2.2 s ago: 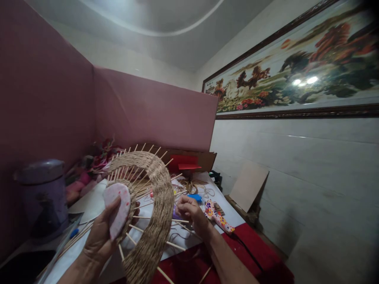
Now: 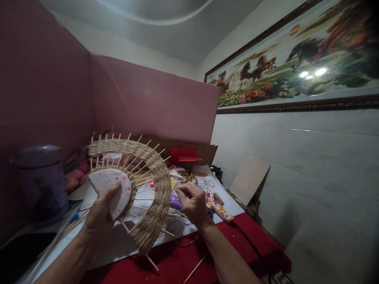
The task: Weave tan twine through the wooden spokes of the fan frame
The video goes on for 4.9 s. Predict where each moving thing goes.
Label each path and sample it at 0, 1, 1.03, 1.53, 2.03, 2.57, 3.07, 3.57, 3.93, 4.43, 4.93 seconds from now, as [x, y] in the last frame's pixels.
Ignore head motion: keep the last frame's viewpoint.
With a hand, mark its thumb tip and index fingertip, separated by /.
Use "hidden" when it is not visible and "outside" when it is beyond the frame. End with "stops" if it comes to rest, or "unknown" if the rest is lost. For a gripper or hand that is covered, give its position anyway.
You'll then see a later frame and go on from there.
woven fan frame with wooden spokes: [131, 183] [126, 180] [126, 181] [128, 181] [126, 180] [124, 179] [123, 178] [123, 178] [123, 178] [122, 176] [121, 174]
tan twine: [176, 213] [172, 218] [172, 218] [172, 222] [171, 221] [172, 217] [169, 219] [169, 218] [169, 220] [164, 226] [156, 224]
right hand: [178, 191]/[176, 194] [179, 199]/[175, 200] [179, 199]/[175, 200] [173, 201]/[170, 202] [170, 200]/[168, 204] [172, 204]/[168, 206] [171, 206]/[168, 205] [173, 211]/[170, 207] [178, 216]/[171, 212] [172, 224]/[165, 220] [167, 236]/[159, 230]

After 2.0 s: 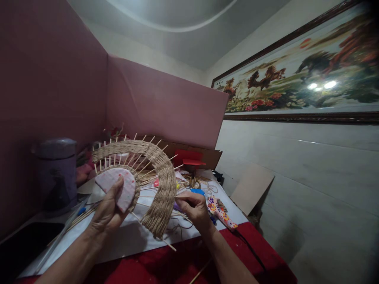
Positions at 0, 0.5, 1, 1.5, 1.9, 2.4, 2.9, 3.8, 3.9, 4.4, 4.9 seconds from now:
woven fan frame with wooden spokes: [135, 177] [133, 176] [132, 175] [132, 175] [132, 175] [131, 173] [130, 172] [138, 173] [137, 173] [143, 176] [146, 179]
tan twine: [178, 222] [178, 218] [175, 220] [175, 219] [176, 221] [170, 227] [162, 224] [179, 219] [181, 217] [187, 211] [191, 207]
right hand: [177, 201]/[174, 205] [179, 205]/[175, 207] [178, 207]/[174, 205] [179, 212]/[177, 208] [184, 217]/[178, 213] [179, 225]/[172, 220] [173, 236]/[166, 229] [185, 215]/[184, 219] [189, 212]/[188, 216] [192, 208]/[191, 209] [193, 199]/[193, 201]

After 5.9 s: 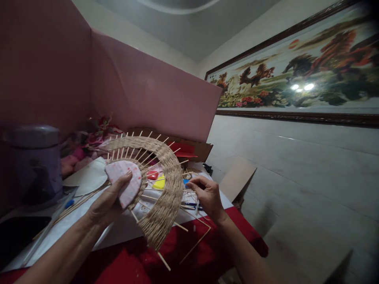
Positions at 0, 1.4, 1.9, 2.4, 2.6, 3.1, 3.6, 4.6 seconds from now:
woven fan frame with wooden spokes: [146, 175] [152, 186] [153, 187] [155, 190] [156, 192] [158, 194] [157, 195] [159, 198]
tan twine: [191, 197] [197, 196] [197, 198] [198, 193] [199, 193] [200, 186] [199, 190] [200, 180]
left hand: [134, 176]/[135, 171] [140, 183]/[142, 179] [139, 182]/[142, 178] [142, 185]/[146, 183] [144, 188]/[147, 185] [146, 191]/[149, 191] [145, 191]/[150, 190] [147, 192]/[150, 196]
right hand: [188, 184]/[188, 187] [193, 179]/[194, 180] [193, 181]/[195, 183] [197, 175]/[197, 178] [195, 177]/[195, 179] [200, 170]/[201, 173] [195, 174]/[195, 178] [199, 168]/[198, 170]

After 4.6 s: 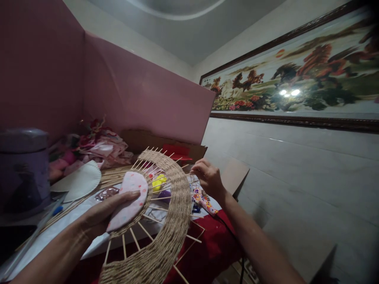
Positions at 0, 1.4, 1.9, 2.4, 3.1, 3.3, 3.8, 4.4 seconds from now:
woven fan frame with wooden spokes: [153, 202] [154, 204] [154, 208] [155, 209] [156, 208] [156, 208] [157, 212] [157, 215]
tan twine: [194, 183] [198, 192] [196, 184] [197, 178] [199, 191] [199, 192] [197, 181] [196, 184]
left hand: [141, 196]/[144, 200] [141, 200]/[145, 202] [142, 202]/[144, 208] [141, 205]/[142, 209] [141, 206]/[144, 212] [141, 205]/[144, 211] [141, 210]/[143, 216] [143, 212]/[145, 219]
right hand: [193, 170]/[192, 173] [190, 172]/[190, 175] [190, 170]/[190, 172] [193, 165]/[194, 168] [186, 171]/[188, 175] [186, 172]/[189, 176] [192, 163]/[192, 166] [185, 168]/[188, 169]

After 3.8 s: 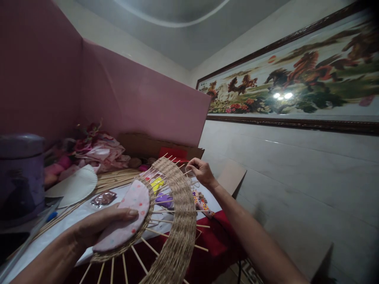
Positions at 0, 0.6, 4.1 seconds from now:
woven fan frame with wooden spokes: [153, 215] [154, 218] [150, 159]
left hand: [138, 213]/[140, 220] [140, 216]/[141, 222] [133, 160]/[136, 158]
right hand: [188, 166]/[188, 168] [181, 170]/[185, 171] [131, 205]/[135, 189]

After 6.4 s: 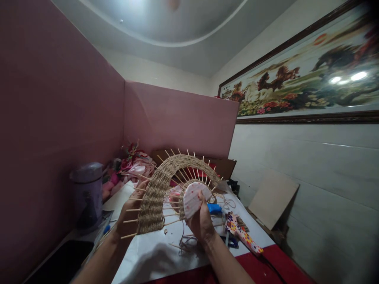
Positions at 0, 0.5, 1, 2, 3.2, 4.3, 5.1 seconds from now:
woven fan frame with wooden spokes: [178, 185] [179, 186] [185, 185] [197, 181] [198, 181] [199, 182] [202, 182]
tan twine: [185, 243] [180, 242] [174, 241] [167, 231] [168, 230] [157, 243] [156, 239]
left hand: [152, 188]/[154, 185] [153, 192]/[152, 189] [154, 195]/[154, 189] [157, 196]/[158, 195] [158, 198]/[159, 199] [162, 202]/[164, 195] [157, 202]/[164, 199]
right hand: [198, 192]/[186, 188] [198, 192]/[189, 190] [201, 192]/[195, 190] [204, 190]/[205, 187] [205, 190]/[205, 188] [206, 190]/[206, 188] [208, 191]/[208, 189]

